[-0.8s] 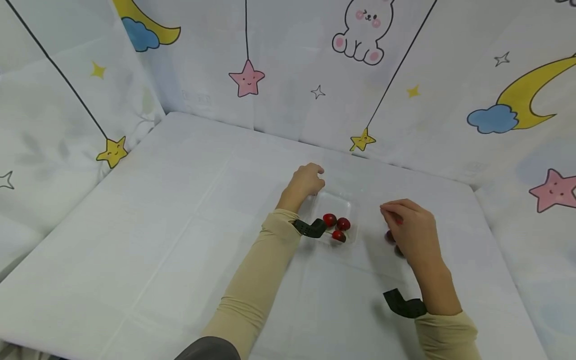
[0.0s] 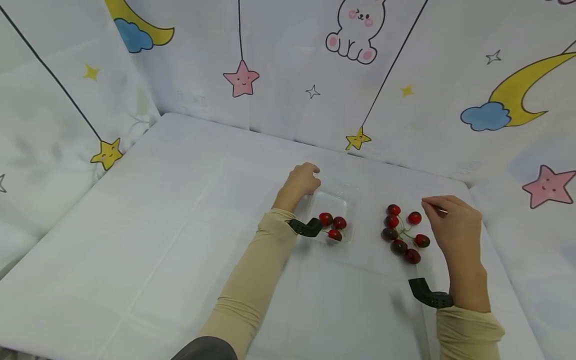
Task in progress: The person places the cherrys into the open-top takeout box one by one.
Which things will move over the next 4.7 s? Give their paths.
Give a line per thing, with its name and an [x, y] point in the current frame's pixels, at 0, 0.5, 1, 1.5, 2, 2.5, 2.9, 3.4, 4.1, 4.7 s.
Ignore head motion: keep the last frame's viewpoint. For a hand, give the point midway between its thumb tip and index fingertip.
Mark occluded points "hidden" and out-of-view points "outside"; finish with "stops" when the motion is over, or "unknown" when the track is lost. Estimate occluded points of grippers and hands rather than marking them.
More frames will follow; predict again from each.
right hand: [428, 203] [426, 209] [420, 217] [413, 223] [408, 229] [406, 231] [407, 233] [406, 234] [407, 232] [409, 229]

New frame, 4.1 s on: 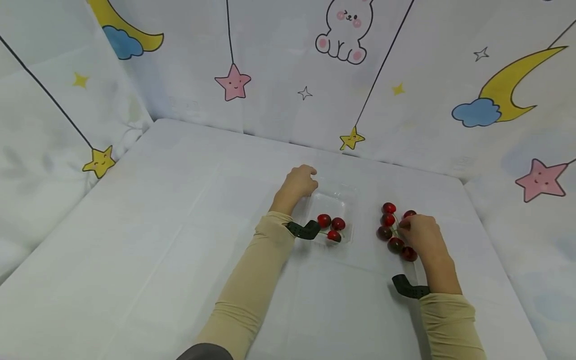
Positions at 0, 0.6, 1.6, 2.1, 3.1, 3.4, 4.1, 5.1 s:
right hand: [402, 231] [404, 228] [407, 221] [409, 219] [412, 216] [412, 214] [414, 212] [416, 206]

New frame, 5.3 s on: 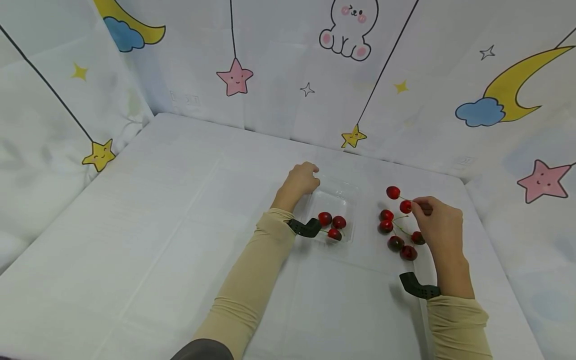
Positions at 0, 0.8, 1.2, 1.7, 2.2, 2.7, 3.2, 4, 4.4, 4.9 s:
pair of red cherries with stems: [400, 200] [400, 194] [396, 194] [395, 192] [392, 191] [388, 191] [384, 190] [377, 189] [372, 188] [366, 190]
right hand: [417, 205] [418, 201] [416, 200] [414, 198] [411, 197] [408, 196] [403, 196] [397, 195] [393, 195] [387, 196]

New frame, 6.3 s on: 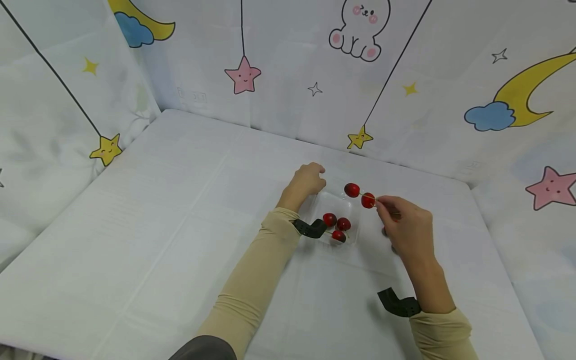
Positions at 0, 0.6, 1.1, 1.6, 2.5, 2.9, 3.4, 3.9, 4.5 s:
pair of red cherries with stems: [360, 195] [357, 197] [358, 196] [355, 198] [355, 199] [354, 200] [352, 201] [350, 202] [348, 203]
right hand: [381, 203] [377, 204] [378, 204] [376, 204] [375, 205] [374, 206] [372, 207] [370, 208] [367, 209]

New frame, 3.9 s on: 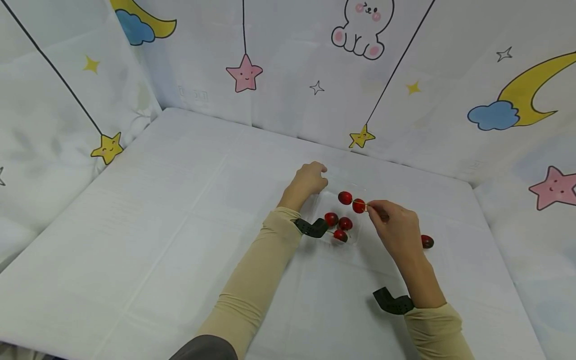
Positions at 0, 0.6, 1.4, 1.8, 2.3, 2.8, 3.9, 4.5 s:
pair of red cherries with stems: [352, 202] [350, 203] [348, 205] [346, 206] [345, 207] stops
right hand: [372, 207] [369, 208] [366, 209] [364, 210] [363, 211] [361, 211] [357, 214] [356, 215]

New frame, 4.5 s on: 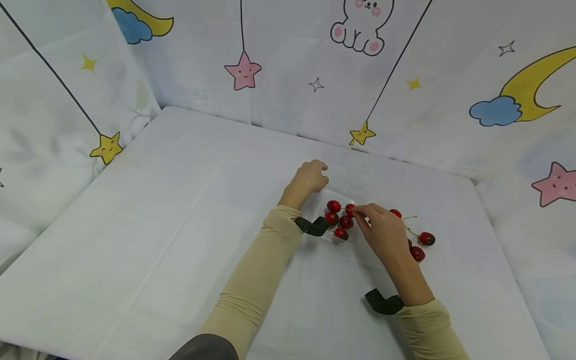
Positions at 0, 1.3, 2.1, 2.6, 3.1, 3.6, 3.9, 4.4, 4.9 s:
right hand: [356, 213] [351, 217] [350, 219] [349, 220] [349, 220] [350, 220] [350, 218] [367, 209] [404, 199]

